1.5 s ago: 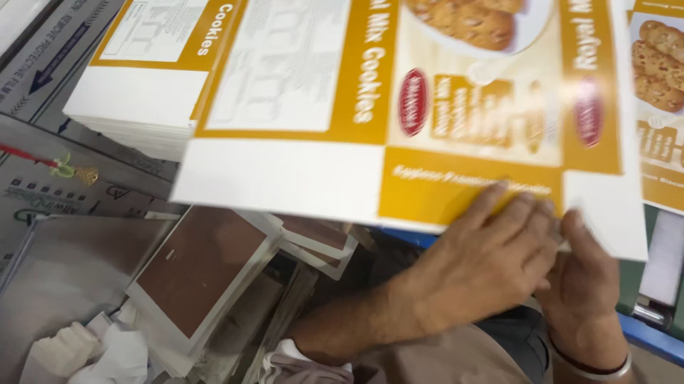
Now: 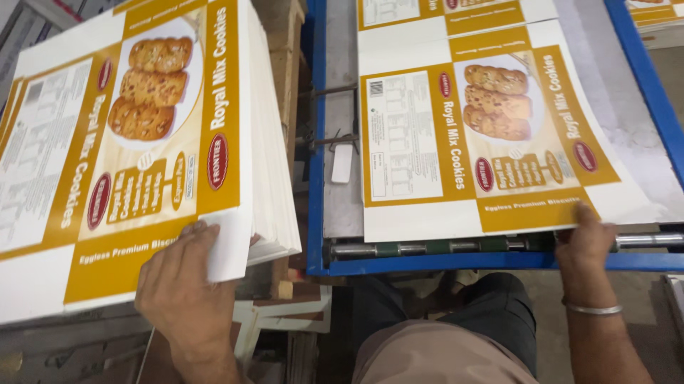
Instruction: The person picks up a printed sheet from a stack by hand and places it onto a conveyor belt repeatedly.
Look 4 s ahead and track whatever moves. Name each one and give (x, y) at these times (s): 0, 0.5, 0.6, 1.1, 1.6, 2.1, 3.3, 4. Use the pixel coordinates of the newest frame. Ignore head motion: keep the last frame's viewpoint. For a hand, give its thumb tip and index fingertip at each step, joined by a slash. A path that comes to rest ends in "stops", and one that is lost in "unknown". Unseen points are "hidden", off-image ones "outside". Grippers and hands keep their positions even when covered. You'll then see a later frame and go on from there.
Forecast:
printed cookie box sheet: (481, 133) (549, 55) (549, 55) (549, 55) (549, 55) (549, 55) hidden hidden
printed cookie box sheet: (112, 160) (111, 133) (117, 134) (251, 140) (460, 105) (489, 164) (468, 55) (468, 55)
printed cookie box sheet: hidden hidden hidden (89, 141) (89, 141) (102, 139) (235, 147) (486, 139)
left hand: (224, 248)/(209, 229) (177, 284)/(164, 232) (146, 269)/(116, 218) (388, 273)/(366, 217) (243, 247)/(202, 210) (224, 259)/(206, 218) (406, 265)/(389, 211) (224, 246)/(217, 218)
right hand: (578, 203)/(583, 197) (513, 224)/(501, 217) (500, 221)/(488, 214) (408, 235)/(388, 204) (582, 167)/(602, 150) (617, 248)/(640, 235) (450, 234)/(425, 207) (619, 210)/(638, 197)

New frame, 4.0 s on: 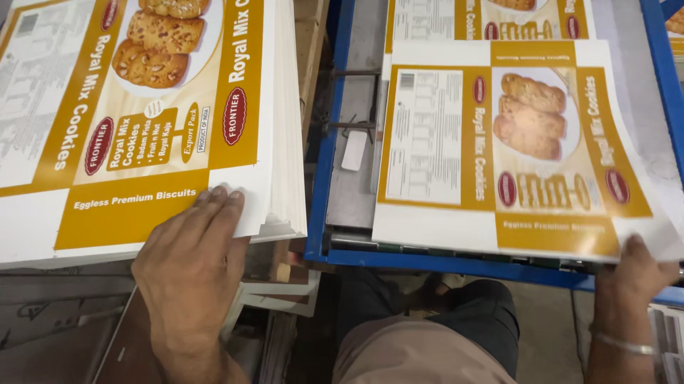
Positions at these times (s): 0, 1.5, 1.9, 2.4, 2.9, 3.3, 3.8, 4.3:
printed cookie box sheet: (508, 149) (522, 75) (522, 75) (522, 75) hidden hidden hidden hidden
printed cookie box sheet: (118, 101) (290, 104) (479, 109) (503, 177) (505, 132) (521, 88) stops
printed cookie box sheet: hidden (54, 107) (54, 107) (117, 87) (119, 96) (117, 94) (318, 115) (511, 134)
left hand: (236, 226)/(234, 197) (420, 274)/(409, 219) (262, 221)/(250, 178) (232, 220)/(222, 190) (240, 225)/(227, 197) (171, 231)/(166, 183) (404, 280)/(382, 219) (251, 214)/(232, 176)
right hand: (631, 241)/(652, 231) (476, 211)/(465, 185) (600, 201)/(618, 187) (631, 290)/(649, 271) (592, 222)/(594, 216) (538, 226)/(522, 217) (511, 195)/(505, 174) (634, 224)/(649, 215)

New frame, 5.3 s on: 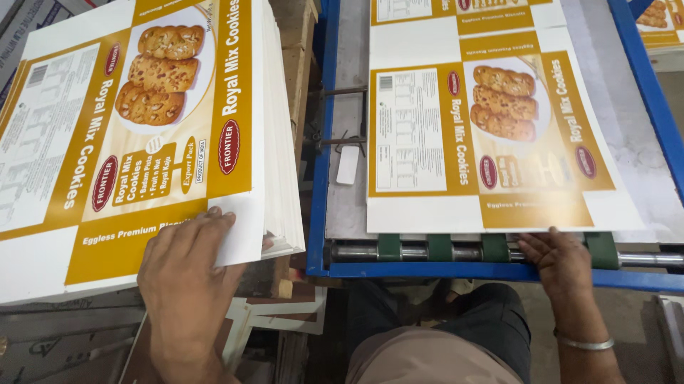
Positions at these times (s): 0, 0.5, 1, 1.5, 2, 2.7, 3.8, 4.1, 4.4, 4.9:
printed cookie box sheet: (481, 133) (499, 80) (499, 80) (499, 80) (499, 80) hidden hidden hidden hidden hidden
printed cookie box sheet: (123, 133) (182, 137) (366, 154) (496, 166) (482, 159) (456, 19) (456, 19) (456, 19) (456, 19) hidden
printed cookie box sheet: hidden (118, 137) (118, 137) (118, 137) (111, 128) (75, 143) (488, 157) (483, 185) (485, 147) outside
printed cookie box sheet: hidden hidden hidden hidden hidden (221, 180) (221, 180) (94, 116) (103, 126) (105, 122)
left hand: (242, 255)/(228, 218) (291, 238)/(284, 193) (304, 274)/(264, 224) (249, 235)/(228, 203) (249, 236)/(224, 212) (186, 185)/(176, 159) (240, 238)/(223, 203) (219, 238)/(208, 203) (219, 248)/(209, 216) (197, 241)/(184, 207)
right hand: (555, 229)/(544, 225) (491, 233)/(469, 215) (538, 188)/(544, 172) (619, 251)/(642, 232) (612, 231)/(627, 221) (512, 224)/(497, 214) (623, 234)/(613, 219) (621, 285)/(628, 273) (611, 218)/(628, 208) (534, 228)/(520, 223)

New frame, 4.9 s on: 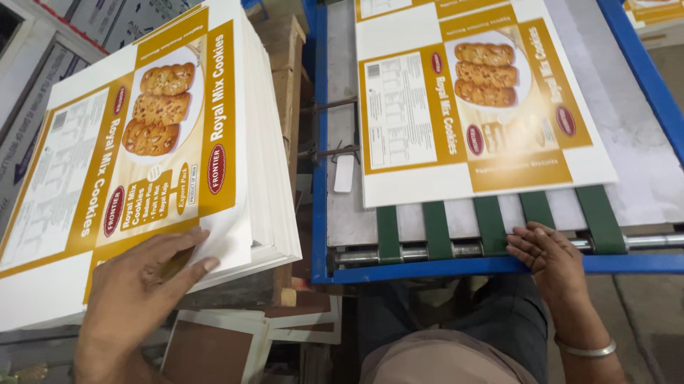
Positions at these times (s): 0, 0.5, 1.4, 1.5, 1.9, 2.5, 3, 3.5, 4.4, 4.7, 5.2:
printed cookie box sheet: (123, 165) (141, 161) (468, 140) (479, 147) (467, 134) (462, 69) (462, 69) (462, 69) (462, 69) hidden hidden
printed cookie box sheet: hidden (226, 217) (226, 217) (123, 158) (135, 164) (138, 166) (272, 138) (469, 121) (467, 111) (414, 11) (414, 11)
printed cookie box sheet: hidden hidden hidden hidden hidden hidden (76, 163) (76, 163) (135, 148) (141, 147) (304, 119)
left hand: (209, 264)/(196, 234) (166, 249)/(157, 223) (240, 260)/(232, 228) (234, 260)/(231, 230) (222, 261)/(214, 237) (215, 293)/(211, 245) (423, 272)/(406, 223) (255, 245)/(234, 209) (243, 266)/(230, 232) (177, 241)/(170, 209) (408, 291)/(379, 235)
right hand: (541, 229)/(527, 225) (497, 234)/(484, 224) (601, 203)/(622, 195) (619, 219)/(639, 208) (616, 200)/(640, 192) (516, 208)/(502, 203) (452, 207)/(442, 192) (607, 184)/(621, 172) (548, 200)/(540, 195) (502, 211)/(488, 204) (486, 197)/(482, 176)

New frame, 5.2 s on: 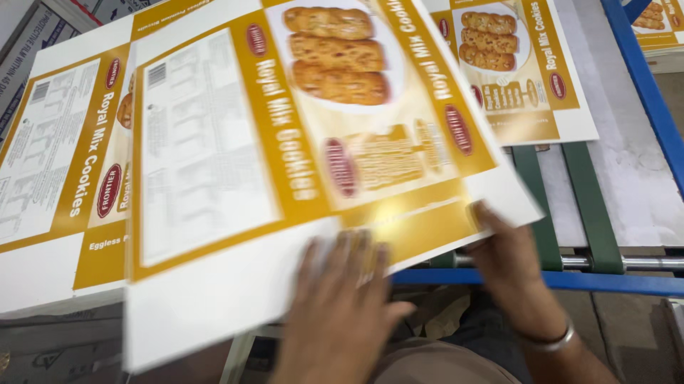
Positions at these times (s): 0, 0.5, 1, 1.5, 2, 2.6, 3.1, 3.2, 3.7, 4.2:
printed cookie box sheet: (305, 139) (473, 146) (469, 159) (414, 8) stops
printed cookie box sheet: (69, 155) (69, 155) (108, 140) (106, 146) (147, 159) (433, 130) (485, 184) (481, 171) (472, 128) outside
printed cookie box sheet: hidden hidden hidden hidden (8, 135) (8, 135) (91, 138) (92, 136) (100, 150) (160, 138)
left hand: (402, 309)/(374, 251) (233, 262)/(227, 233) (230, 269)/(226, 240) (208, 277)/(197, 230) (263, 244)/(258, 203) (255, 257)/(229, 222) (238, 269)/(219, 228) (234, 271)/(213, 227) (235, 276)/(218, 236) (306, 232)/(299, 185)
right hand: (482, 209)/(478, 187) (604, 220)/(623, 209) (627, 244)/(638, 231) (525, 230)/(512, 226) (464, 235)/(439, 214) (579, 189)/(595, 172) (629, 272)/(640, 258) (629, 262)/(645, 245) (545, 220)/(536, 217) (478, 223)/(453, 201)

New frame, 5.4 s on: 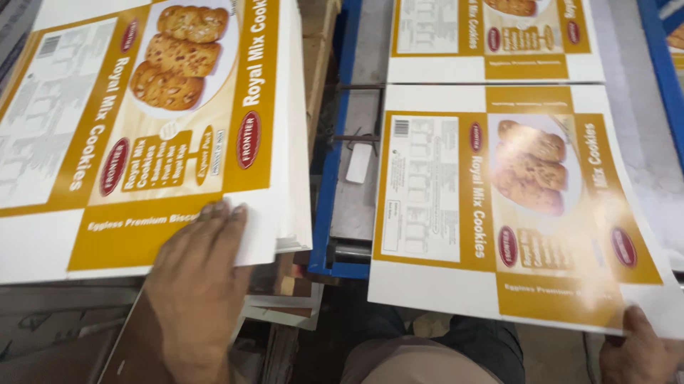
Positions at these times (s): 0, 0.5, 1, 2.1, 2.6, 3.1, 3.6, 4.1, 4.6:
printed cookie box sheet: (502, 203) (507, 155) (516, 20) (516, 20) (516, 20) (516, 20) hidden hidden hidden
printed cookie box sheet: (123, 117) (141, 123) (156, 134) (521, 197) (509, 170) (534, 116) stops
printed cookie box sheet: hidden hidden (281, 204) (146, 111) (143, 128) (143, 128) (318, 133) (514, 145) (506, 202)
printed cookie box sheet: hidden hidden hidden hidden hidden (256, 194) (256, 194) (256, 194) (143, 119)
left hand: (244, 248)/(240, 212) (249, 252)/(241, 221) (239, 240)/(235, 199) (254, 252)/(244, 207) (241, 253)/(234, 220) (183, 254)/(179, 206) (431, 324)/(416, 261) (260, 228)/(257, 202) (245, 248)/(242, 211)
right hand: (632, 315)/(646, 296) (577, 245)/(573, 237) (504, 249)/(485, 229) (633, 313)/(654, 297) (615, 256)/(632, 247) (524, 251)/(508, 241) (491, 233)/(479, 211) (629, 229)/(653, 213) (630, 315)/(641, 300)

